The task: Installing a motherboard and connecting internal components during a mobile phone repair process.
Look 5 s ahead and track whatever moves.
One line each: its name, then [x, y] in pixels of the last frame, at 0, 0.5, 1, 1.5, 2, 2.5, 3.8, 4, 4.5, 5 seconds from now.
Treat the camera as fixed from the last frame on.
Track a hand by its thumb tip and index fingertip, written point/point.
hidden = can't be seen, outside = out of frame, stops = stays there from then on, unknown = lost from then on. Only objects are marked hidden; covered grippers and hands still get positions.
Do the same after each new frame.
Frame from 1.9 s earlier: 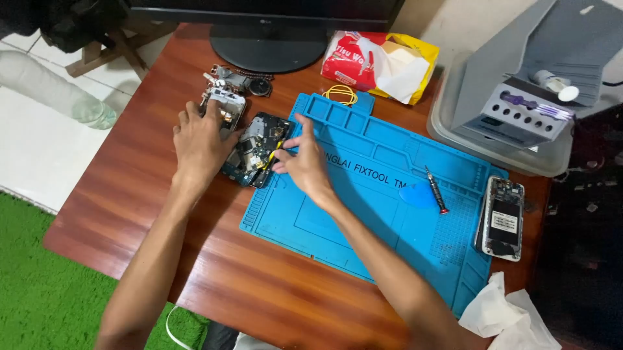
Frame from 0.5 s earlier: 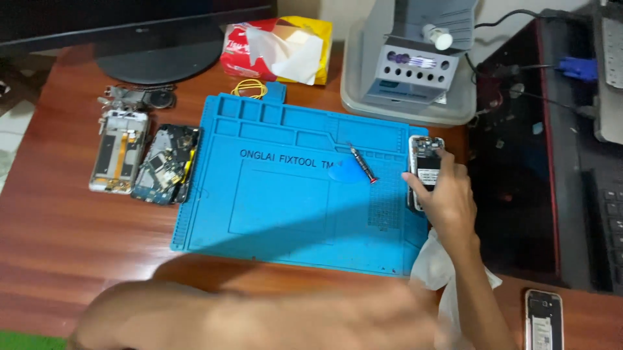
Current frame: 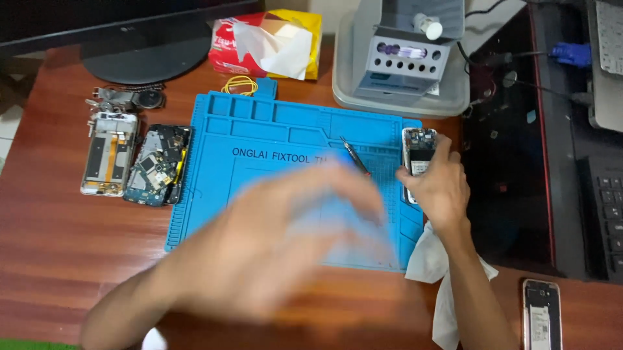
opened white phone body with motherboard and battery: [421, 165] [349, 156] [321, 159] [321, 158] [326, 153] [325, 154] [325, 147] [317, 142] [286, 115] [281, 114]
white phone back cover: hidden hidden [297, 156] [300, 150] [284, 140] [267, 146] stops
black plastic phone midframe: hidden hidden hidden [297, 157] [294, 152] [290, 153] [238, 126] stops
left hand: [352, 224]/[408, 247] [312, 150]/[328, 148] [306, 149]/[313, 140] [303, 150]/[297, 138] [294, 147]/[286, 134] [278, 149]/[270, 128] [251, 125]/[250, 112] [309, 143]/[311, 138] [277, 122]/[283, 115] [272, 121]/[279, 113]
right hand: [402, 170]/[438, 142] [334, 177]/[365, 133] [315, 152]/[336, 127] [336, 150]/[337, 124] [342, 146]/[342, 120] [341, 148]/[341, 121] [342, 140]/[344, 113] [337, 136]/[342, 108] [337, 130]/[333, 118] [321, 143]/[317, 135]

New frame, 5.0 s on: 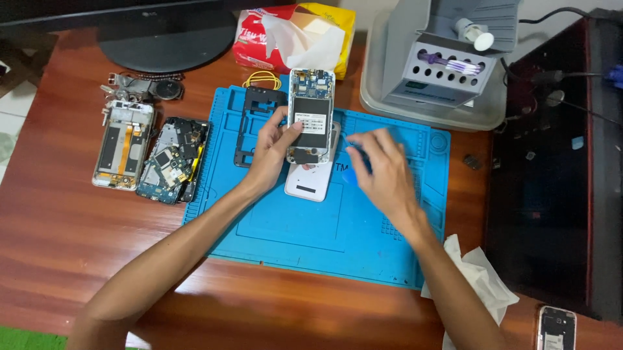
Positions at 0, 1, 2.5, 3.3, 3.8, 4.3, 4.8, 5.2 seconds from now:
opened white phone body with motherboard and battery: [311, 117] [318, 121] [323, 125] [325, 124] [326, 123] [326, 122] stops
left hand: [300, 123]/[308, 115] [308, 130]/[314, 118] [314, 135]/[320, 122] [314, 140]/[321, 121] [316, 147]/[322, 119] [314, 158]/[321, 121] [315, 156]/[316, 111] [318, 157]/[320, 114]
right hand: [350, 150]/[347, 142] [336, 161]/[335, 156] [319, 173]/[320, 160] [320, 171]/[324, 159] [321, 169]/[324, 158] [322, 168]/[324, 158] [337, 160]/[350, 132] [329, 164]/[347, 130]

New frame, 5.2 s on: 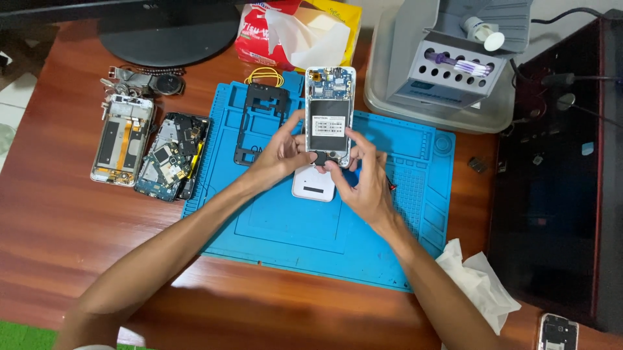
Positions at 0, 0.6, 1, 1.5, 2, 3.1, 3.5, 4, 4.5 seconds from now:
opened white phone body with motherboard and battery: [329, 117] [300, 78] [292, 75] [286, 70] [298, 78] [342, 141] [343, 142] [340, 136] [342, 135]
black plastic phone midframe: [260, 125] [260, 125] [260, 125] [253, 145] [298, 187] [339, 146] [341, 145] [342, 139] [343, 137]
left hand: [319, 156]/[322, 112] [293, 121]/[297, 79] [279, 119]/[285, 69] [271, 109]/[276, 64] [269, 113]/[285, 56] [312, 129]/[335, 124] [307, 128]/[336, 124] [301, 124]/[328, 121] [319, 144]/[332, 122]
right hand: [330, 164]/[350, 130] [340, 156]/[357, 126] [338, 158]/[346, 138] [262, 174]/[267, 150] [311, 187]/[310, 171] [336, 190]/[339, 175] [336, 191]/[340, 175] [341, 187]/[345, 171] [341, 185]/[343, 170]

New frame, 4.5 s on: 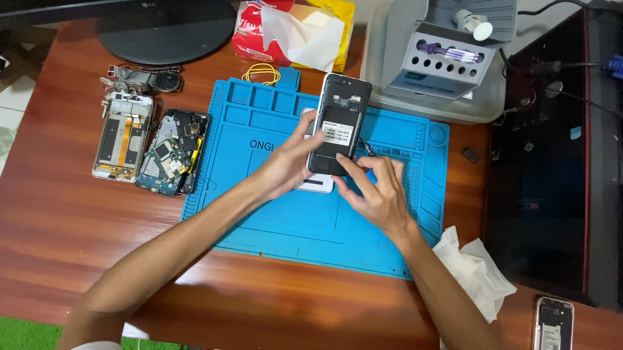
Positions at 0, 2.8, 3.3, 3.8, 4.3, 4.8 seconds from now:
opened white phone body with motherboard and battery: [339, 125] [306, 101] [304, 98] [301, 102] [298, 103] [296, 103]
black plastic phone midframe: [340, 125] [399, 151] stops
black precision screwdriver with red cap: [370, 151] [370, 151] [375, 155] [375, 144] [381, 146] [319, 152]
left hand: [317, 134]/[329, 113] [286, 110]/[298, 87] [293, 138]/[293, 83] [287, 139]/[289, 89] [283, 138]/[287, 91] [284, 126]/[285, 91]
right hand: [339, 175]/[340, 159] [384, 279]/[397, 315] [379, 169]/[388, 162] [375, 154]/[384, 154] [378, 151]/[383, 151] [317, 158]/[313, 148]

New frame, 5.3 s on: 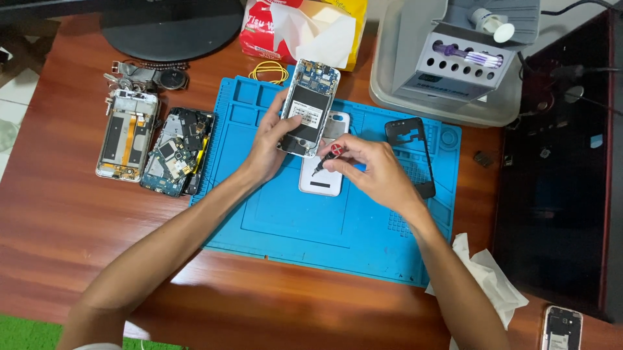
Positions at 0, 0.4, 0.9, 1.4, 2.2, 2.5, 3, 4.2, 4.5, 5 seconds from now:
opened white phone body with motherboard and battery: [309, 108] [315, 113] [318, 116] [300, 105] [303, 110] [304, 110] [305, 110] [317, 117] stops
black precision screwdriver with red cap: [327, 159] [371, 127] [382, 120] [346, 139] [346, 134] [332, 143] [333, 143] [356, 125] stops
left hand: [299, 116]/[301, 88] [314, 117]/[322, 94] [324, 128]/[332, 119] [302, 111]/[312, 102] [303, 115]/[316, 105] [305, 116]/[319, 112] [307, 117]/[321, 115] [325, 138]/[328, 132] [326, 140]/[329, 135] [325, 136]/[326, 130]
right hand: [326, 162]/[321, 154] [377, 125]/[371, 114] [390, 118]/[382, 105] [349, 137]/[342, 127] [350, 132]/[346, 121] [332, 146]/[334, 136] [332, 147]/[332, 140] [359, 127]/[364, 117] stops

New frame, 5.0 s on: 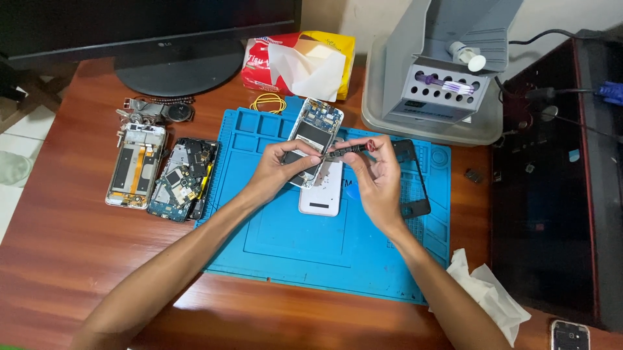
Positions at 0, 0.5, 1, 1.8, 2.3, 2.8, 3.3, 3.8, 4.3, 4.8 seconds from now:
opened white phone body with motherboard and battery: [311, 143] [314, 139] [323, 144] [326, 147] [326, 148] [325, 148] [325, 148] [324, 148] [323, 148] [317, 140]
black precision screwdriver with red cap: [349, 150] [354, 148] [338, 163] [321, 172] [322, 180] [323, 175] [325, 171] [321, 170] [322, 172] [371, 139]
left hand: [321, 160]/[322, 154] [300, 146]/[307, 120] [305, 184]/[315, 127] [312, 189]/[318, 128] [313, 188]/[319, 131] [312, 188]/[318, 130] [315, 190]/[319, 129] [312, 189]/[317, 129] [312, 188]/[317, 129] [316, 184]/[310, 121]
right hand: [350, 153]/[355, 144] [353, 155]/[365, 131] [340, 170]/[353, 155] [322, 178]/[330, 172] [321, 180]/[329, 177] [321, 178]/[329, 172] [323, 176]/[335, 170] [318, 175]/[327, 170] [319, 175]/[330, 168] [372, 142]/[395, 119]

